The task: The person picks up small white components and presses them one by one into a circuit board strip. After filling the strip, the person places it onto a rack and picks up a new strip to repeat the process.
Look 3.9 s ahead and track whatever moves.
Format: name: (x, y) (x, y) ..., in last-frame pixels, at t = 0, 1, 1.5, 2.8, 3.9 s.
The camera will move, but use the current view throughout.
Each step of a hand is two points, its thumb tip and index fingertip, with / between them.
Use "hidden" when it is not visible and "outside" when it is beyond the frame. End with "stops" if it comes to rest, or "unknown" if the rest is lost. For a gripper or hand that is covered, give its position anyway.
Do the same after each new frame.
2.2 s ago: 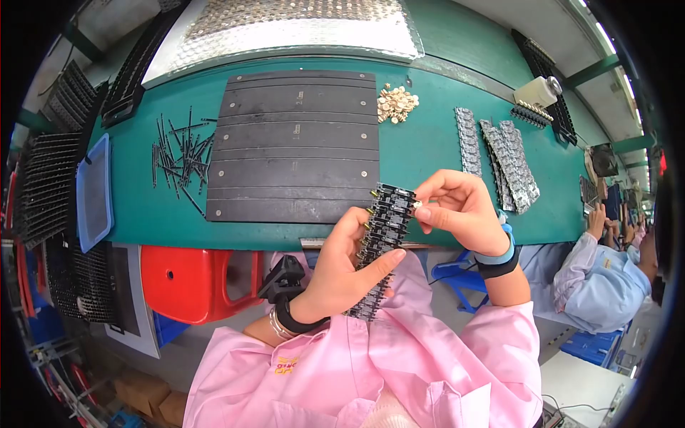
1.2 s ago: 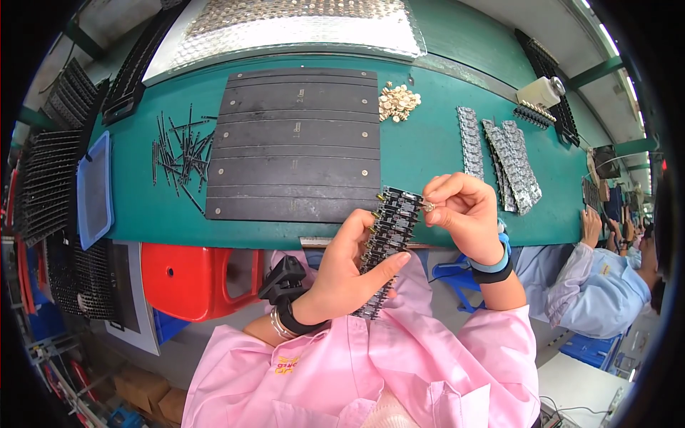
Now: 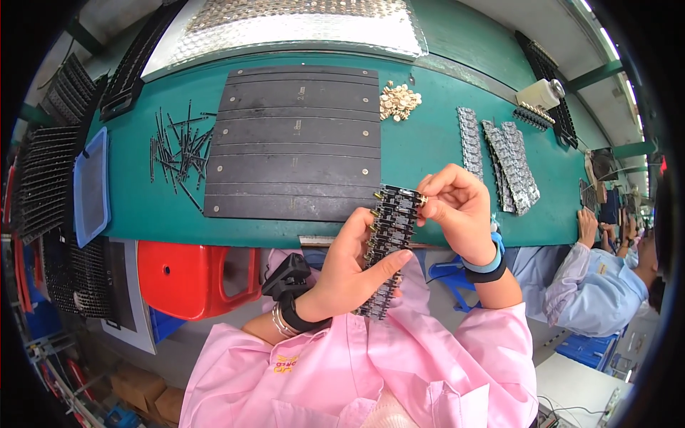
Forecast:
black circuit board strip: (387, 251) (369, 246) (365, 224) (318, 251) (366, 253)
small white round component: (423, 199) (397, 180) (378, 156) (319, 170) (399, 188)
small white round component: hidden (423, 104) hidden hidden (433, 214)
left hand: (408, 254)/(391, 231) (389, 235)/(374, 216) (383, 213)/(366, 197) (329, 236)/(321, 227) (385, 249)/(368, 223)
right hand: (425, 209)/(430, 191) (431, 109)/(431, 99) (405, 188)/(396, 182) (362, 260)/(364, 261) (443, 214)/(431, 206)

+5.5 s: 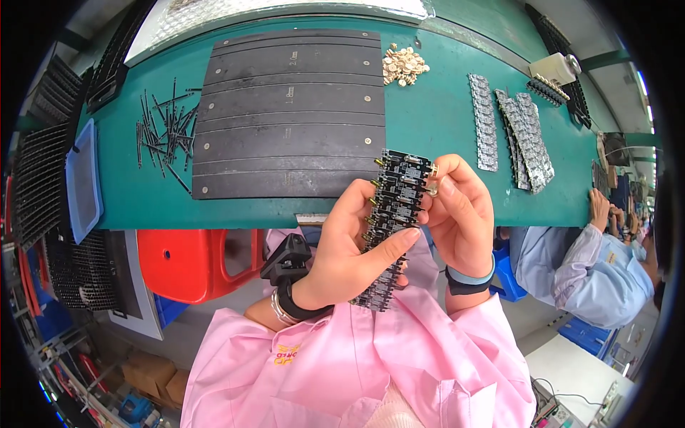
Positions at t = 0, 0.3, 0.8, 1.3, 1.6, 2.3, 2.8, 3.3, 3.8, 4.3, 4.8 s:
black circuit board strip: (391, 230) (393, 230) (392, 233) (377, 235) (364, 233) (378, 231) (386, 234) (383, 229) (367, 230) (359, 230) (357, 219)
small white round component: (433, 169) (438, 171) (437, 172) (413, 153) (395, 149) (413, 152) (423, 161) (417, 158) (392, 141) (384, 143) (374, 130)
small white round component: (432, 187) (435, 192) (433, 187) (411, 176) (393, 172) (412, 174) (421, 183) (416, 180) (393, 165) (385, 165) (376, 151)
small white round component: hidden hidden hidden hidden (423, 69) (426, 204) (421, 202) (415, 200) (392, 188) (386, 188) (379, 173)
small white round component: hidden hidden hidden hidden hidden hidden hidden hidden hidden (399, 82) (406, 164)
left hand: (415, 231)/(398, 201) (416, 232)/(399, 204) (417, 233)/(402, 201) (398, 223)/(390, 195) (385, 219)/(375, 191) (399, 219)/(386, 190) (410, 228)/(391, 202) (407, 224)/(390, 196) (385, 219)/(380, 192) (377, 214)/(370, 187) (370, 199)/(366, 183)
right hand: (446, 180)/(436, 173) (447, 183)/(443, 165) (437, 187)/(443, 166) (448, 80)/(448, 64) (433, 74)/(436, 63) (419, 221)/(436, 192) (417, 218)/(429, 191) (406, 213)/(420, 192) (437, 101)/(442, 94) (408, 87)/(413, 81) (412, 160)/(412, 147)

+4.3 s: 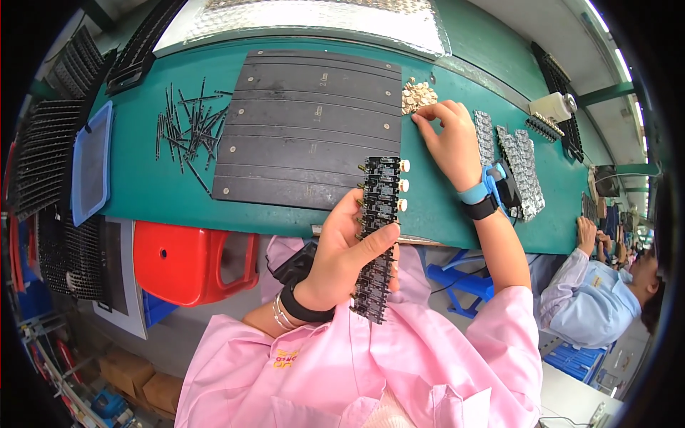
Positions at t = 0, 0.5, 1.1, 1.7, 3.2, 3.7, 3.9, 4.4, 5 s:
small white round component: (405, 166) (397, 154) (404, 162) (410, 166) (399, 162) (391, 158) (394, 159) (391, 161) (387, 159)
small white round component: (404, 185) (397, 173) (403, 181) (410, 186) (399, 181) (392, 176) (395, 177) (392, 179) (389, 177)
small white round component: (402, 204) (397, 191) (403, 201) (409, 204) (398, 200) (392, 196) (395, 196) (393, 197) (389, 196)
small white round component: (414, 112) (419, 186) (416, 220) (411, 222) (398, 220) (392, 214) stops
small white round component: hidden hidden hidden hidden (429, 115) (439, 126) (430, 143) (444, 149) (467, 155)
left hand: (394, 226)/(387, 203) (390, 213)/(384, 199) (379, 212)/(384, 201) (389, 216)/(388, 203) (375, 214)/(378, 205) (369, 208)/(374, 201) (372, 208)/(378, 203) (368, 209)/(376, 204) (365, 209)/(373, 203)
right hand: (421, 118)/(426, 113) (424, 183)/(425, 172) (414, 232)/(425, 213) (408, 235)/(416, 214) (434, 117)/(436, 111) (442, 131)/(445, 125) (432, 152)/(434, 146) (446, 147)/(446, 144) (471, 155)/(465, 146)

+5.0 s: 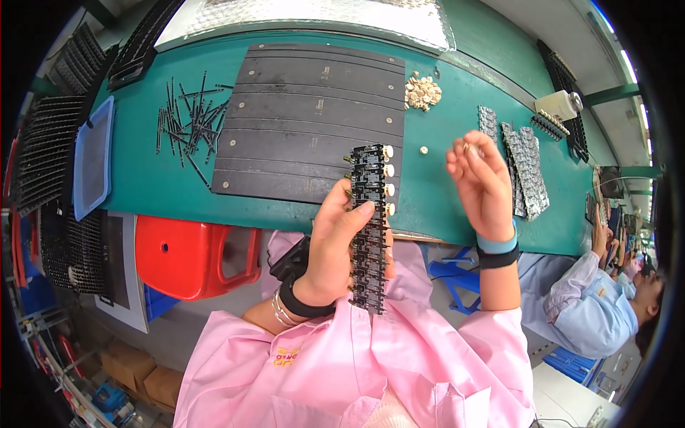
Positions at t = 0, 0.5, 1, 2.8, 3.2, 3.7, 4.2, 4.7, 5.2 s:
black circuit board strip: (368, 229) (378, 233) (380, 233) (385, 233) (383, 232) (377, 229) stops
small white round component: (389, 152) (401, 154) (404, 155) (412, 161) (408, 159) (397, 151) stops
small white round component: (390, 170) (401, 173) (404, 174) (412, 180) (409, 178) (399, 170) stops
small white round component: (390, 189) (400, 192) (404, 194) (410, 199) (408, 197) (400, 190) stops
small white round component: (391, 209) (400, 213) (403, 213) (410, 217) (407, 215) (400, 209) stops
small white round component: (471, 150) (443, 203) (419, 220) (410, 234) (406, 233) (400, 229) stops
small white round component: (424, 150) (424, 150) (424, 150) (424, 150) (424, 150) (423, 160) (408, 241) stops
left hand: (364, 202)/(373, 196) (375, 204)/(383, 198) (379, 205)/(385, 196) (388, 210)/(388, 200) (385, 207)/(386, 196) (377, 203)/(380, 192) stops
right hand: (475, 150)/(469, 140) (452, 204)/(440, 192) (432, 216)/(421, 210) (415, 239)/(433, 226) (439, 205)/(453, 195) (425, 168)/(430, 157) (405, 256)/(421, 234) (406, 252)/(410, 235) (405, 248)/(414, 233)

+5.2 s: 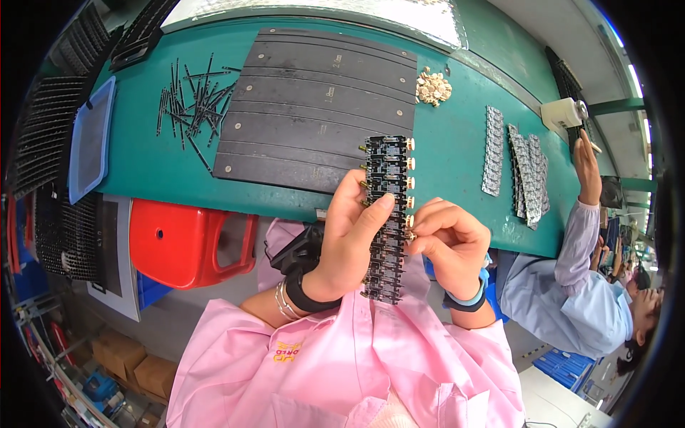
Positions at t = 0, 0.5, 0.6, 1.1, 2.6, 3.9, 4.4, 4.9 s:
black circuit board strip: (386, 219) (386, 220) (386, 220) (384, 223) (375, 206) stops
small white round component: (411, 143) (411, 145) (411, 145) (409, 143) (385, 128) (387, 128) (387, 129) (382, 126)
small white round component: (411, 164) (411, 164) (411, 164) (408, 163) (390, 147) (391, 148) (390, 149) (386, 145)
small white round component: (411, 183) (411, 183) (411, 183) (409, 184) (391, 165) stops
small white round component: (411, 202) (411, 203) (410, 203) (408, 204) (394, 185) stops
small white round component: (410, 220) (411, 222) (409, 221) (407, 223) (396, 203) stops
small white round component: (411, 236) (411, 239) (409, 238) (407, 241) (398, 220) stops
left hand: (389, 195)/(388, 184) (389, 196)/(389, 185) (388, 196)/(389, 185) (385, 197)/(388, 185) (369, 180)/(373, 165) (374, 183)/(373, 172) (370, 181)/(372, 165) (363, 183)/(370, 169)
right hand: (410, 243)/(419, 228) (408, 245)/(422, 237) (407, 246)/(421, 237) (451, 121)/(458, 117) (406, 248)/(403, 232) unknown

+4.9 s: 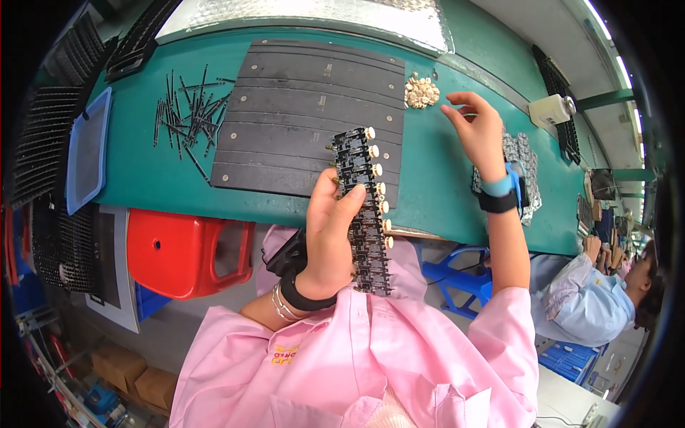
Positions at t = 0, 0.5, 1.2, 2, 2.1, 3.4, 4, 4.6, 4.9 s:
black circuit board strip: (364, 212) (356, 209) (360, 203) (358, 204) (360, 204) hidden (355, 205) stops
small white round component: (370, 133) (358, 132) (356, 124) (357, 126) (359, 127) hidden (353, 127) (345, 122) (345, 122)
small white round component: (375, 151) (363, 149) (362, 141) (362, 144) (364, 145) hidden (358, 143) (351, 138) (351, 138)
small white round component: (378, 169) (366, 168) (368, 159) (368, 162) (369, 163) hidden (363, 160) (356, 156) (358, 156)
small white round component: (381, 188) (371, 185) (372, 176) (373, 180) (375, 181) hidden (368, 178) (362, 173) (364, 174)
small white round component: (384, 207) (375, 204) (378, 195) (377, 198) (379, 199) hidden (373, 197) (369, 191) (370, 192)
small white round component: (387, 225) (378, 221) (382, 212) (381, 215) (383, 216) hidden (378, 214) stops
small white round component: (389, 242) (381, 239) (385, 231) (386, 232) (386, 232) hidden (381, 231) stops
small white round component: hidden (430, 103) (400, 238) (391, 247) (392, 247) hidden (385, 248) stops
small white round component: hidden hidden hidden hidden hidden (433, 125) (431, 204) (407, 248) (393, 258)
right hand: (446, 110)/(451, 102) (440, 103)/(442, 98) (409, 237)/(400, 230) (398, 254)/(395, 239) (398, 256)/(398, 241) (434, 128)/(439, 126) (442, 199)/(432, 196) (408, 255)/(410, 241) (395, 267)/(400, 251)

